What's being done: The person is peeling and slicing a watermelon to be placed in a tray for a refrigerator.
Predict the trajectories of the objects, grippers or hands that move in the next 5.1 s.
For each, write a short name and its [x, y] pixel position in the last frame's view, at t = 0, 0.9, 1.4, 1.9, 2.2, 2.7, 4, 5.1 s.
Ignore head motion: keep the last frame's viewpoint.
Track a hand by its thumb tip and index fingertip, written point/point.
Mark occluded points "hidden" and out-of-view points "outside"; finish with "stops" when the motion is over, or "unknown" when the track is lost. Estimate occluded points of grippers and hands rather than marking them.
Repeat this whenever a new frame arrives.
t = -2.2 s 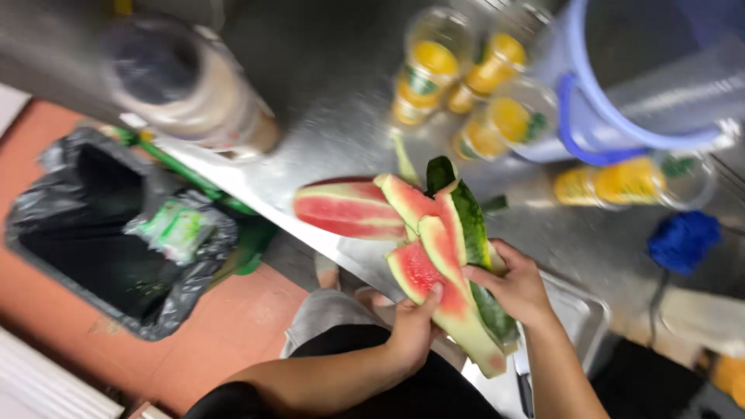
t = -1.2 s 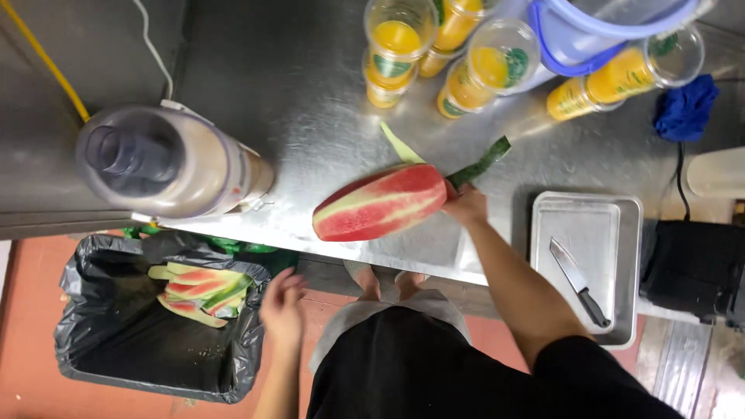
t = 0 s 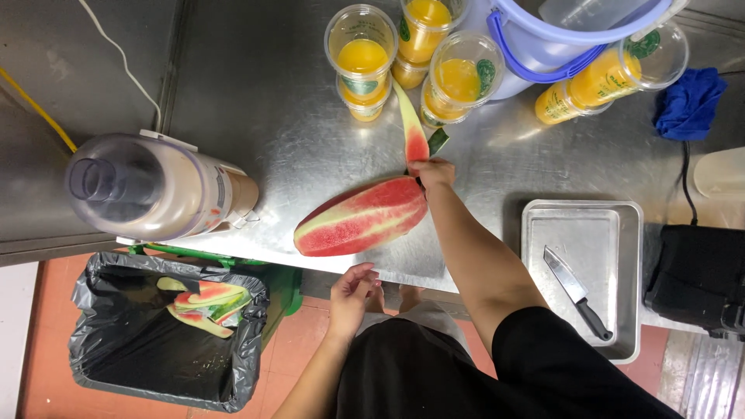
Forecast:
pair of watermelon rind strips: [417, 134] [353, 266] [81, 349] hidden hidden hidden hidden hidden
peeled watermelon, larger piece: [360, 218] [360, 218] [360, 218] [360, 218] [336, 238] [348, 231] [413, 218] [407, 208]
black-handled knife: [577, 294] [577, 294] [577, 294] [577, 294] [577, 294] [545, 293] [497, 280] [421, 233]
left hand: [368, 277]/[372, 267] [372, 321]/[378, 309] [232, 381]/[238, 368] [275, 313]/[269, 293] [297, 269]/[273, 230] [302, 265]/[290, 235] [377, 252]/[377, 203] [391, 234]/[386, 187]
right hand: [412, 162]/[421, 162] [398, 301]/[403, 290] [191, 357]/[185, 325] [391, 299]/[396, 288] [499, 320]/[501, 313] [553, 321]/[560, 313] [486, 314]/[488, 301] [422, 242]/[418, 255]

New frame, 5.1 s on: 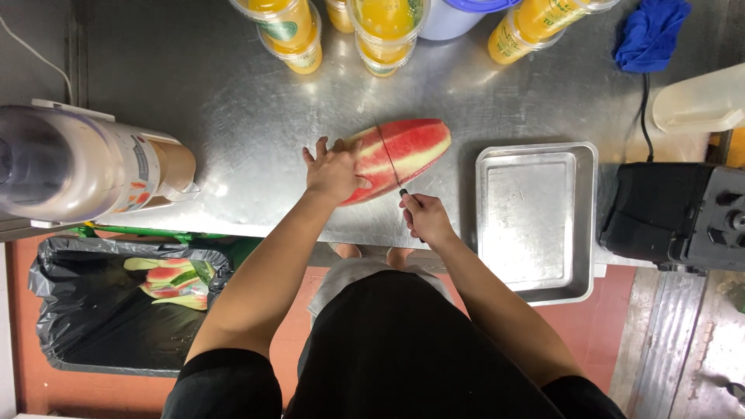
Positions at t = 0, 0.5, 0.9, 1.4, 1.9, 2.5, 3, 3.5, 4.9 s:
peeled watermelon, larger piece: [384, 158] [358, 174] [358, 178] [340, 182] [348, 186] [342, 185] [345, 183] [348, 187] [351, 179]
black-handled knife: [398, 183] [404, 199] [404, 197] [384, 216] [380, 224] [398, 220] [378, 208] [380, 210] [353, 215]
left hand: [368, 188]/[359, 138] [364, 197]/[346, 152] [320, 178]/[330, 185] [315, 182]/[293, 183] [354, 193]/[305, 161] [369, 203]/[324, 169] [344, 203]/[318, 182] [347, 204]/[321, 185] [340, 204]/[322, 185]
right hand: [403, 194]/[401, 209] [409, 217]/[404, 225] [410, 211]/[407, 222] [388, 218]/[381, 231] [395, 225]/[384, 238] [414, 242]/[403, 250] [396, 225]/[392, 234] [391, 221]/[389, 232] [375, 236]/[374, 243]

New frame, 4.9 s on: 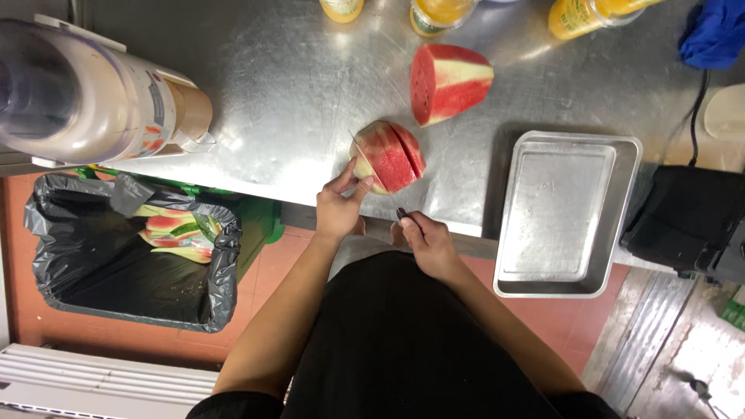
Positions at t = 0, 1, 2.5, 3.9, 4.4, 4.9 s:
black-handled knife: [390, 196] [433, 236] [426, 189] [405, 193] [406, 203] [394, 204]
left hand: [372, 183]/[354, 160] [358, 188]/[367, 159] [406, 201]/[390, 139] [395, 204]/[377, 146] [390, 208]/[369, 149] [385, 206]/[365, 152]
right hand: [405, 220]/[401, 227] [457, 266]/[455, 271] [438, 217]/[430, 232] [411, 205]/[406, 220] [422, 228]/[414, 239] [405, 220]/[399, 237]

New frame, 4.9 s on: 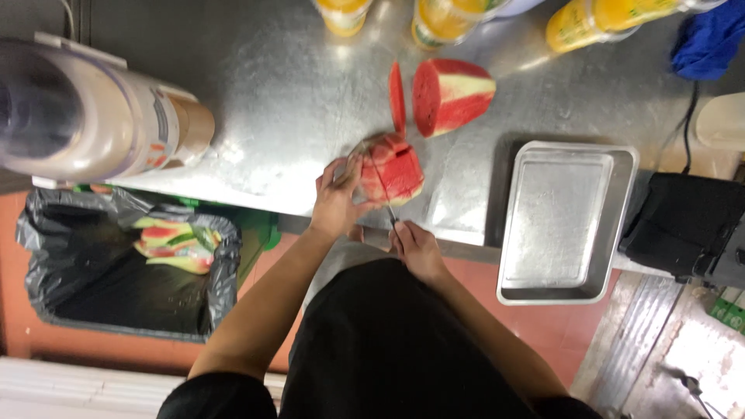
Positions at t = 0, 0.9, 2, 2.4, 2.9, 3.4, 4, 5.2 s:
peeled watermelon, larger piece: [389, 169] [391, 162] [396, 170] [390, 160] [380, 146] [514, 225] [597, 204] [571, 229]
peeled watermelon half: [451, 95] [451, 95] [451, 95] [451, 95] [451, 95] [451, 95] [451, 95] [464, 110]
black-handled knife: [388, 206] [455, 223] [473, 173] stops
left hand: [378, 208]/[359, 154] [378, 212]/[351, 153] [388, 208]/[373, 141] [374, 198]/[369, 121] [376, 144]/[373, 92] [537, 220]/[539, 186] [628, 216]/[616, 191] [452, 106]/[429, 89]
right hand: [398, 222]/[392, 239] [456, 243]/[448, 245] [410, 202]/[414, 126] [397, 196]/[410, 115] [393, 162]/[391, 123] [537, 248]/[516, 222] [616, 232]/[587, 213] [500, 117]/[501, 113]

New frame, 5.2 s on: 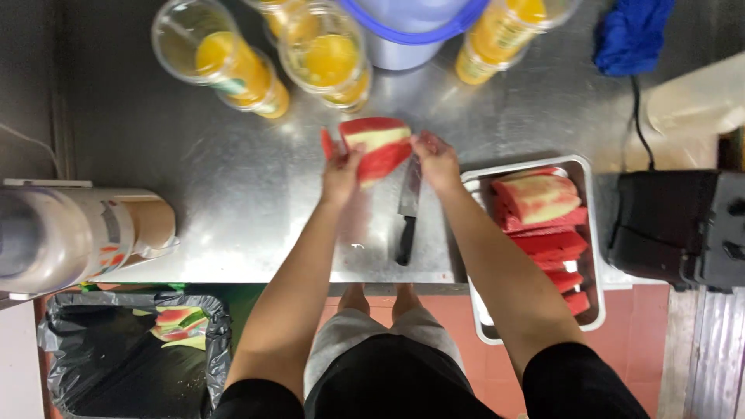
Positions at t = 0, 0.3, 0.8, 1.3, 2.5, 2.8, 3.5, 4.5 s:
peeled watermelon half: [376, 147] [375, 158] [357, 212] [352, 218] [345, 207] [342, 202] [343, 211] [353, 219]
black-handled knife: [409, 209] [409, 209] [409, 209] [401, 211] [379, 236] [361, 235] [340, 244] [446, 258]
left hand: [359, 147]/[340, 136] [358, 160]/[359, 150] [336, 233]/[341, 227] [316, 230]/[330, 231] [338, 221]/[322, 203] [331, 223]/[319, 204] [326, 239]/[317, 218] [335, 228]/[378, 219]
right hand: [413, 142]/[417, 138] [400, 144]/[403, 139] [360, 232]/[377, 202] [396, 233]/[414, 229] [386, 250]/[389, 265] [374, 257]/[377, 271] [354, 268]/[360, 285] [449, 281]/[437, 294]

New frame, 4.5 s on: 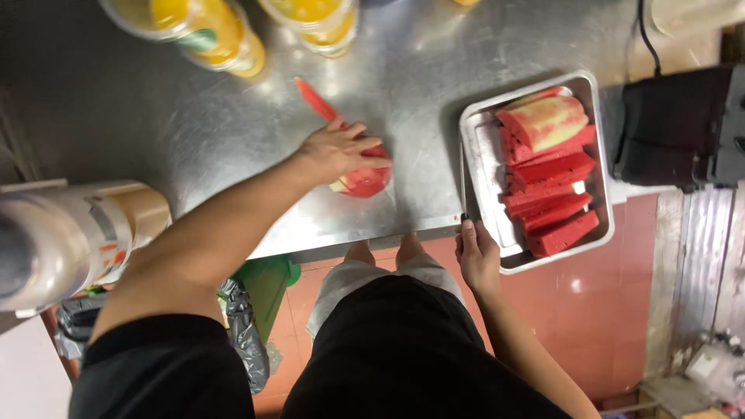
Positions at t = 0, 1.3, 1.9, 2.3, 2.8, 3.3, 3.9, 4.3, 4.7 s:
peeled watermelon half: [362, 166] [399, 157] [402, 155] [400, 154] [402, 155] [395, 160] [402, 156] [404, 157] [401, 150]
black-handled knife: [463, 198] [434, 181] [432, 176] [417, 190] [413, 189] [417, 115] [407, 78] stops
left hand: [343, 178]/[388, 164] [416, 189]/[377, 142] [410, 194]/[374, 141] [398, 191]/[370, 149] [396, 191]/[372, 151] [406, 202]/[365, 146] [410, 193]/[373, 134] [408, 196]/[385, 130] [403, 187]/[387, 115]
right hand: [467, 221]/[455, 236] [444, 201]/[441, 217] [443, 203]/[439, 220] [432, 210]/[431, 226] [419, 199]/[419, 211] [437, 151]/[440, 149] [435, 175]/[420, 122] [419, 194]/[413, 125] [414, 189]/[412, 117]

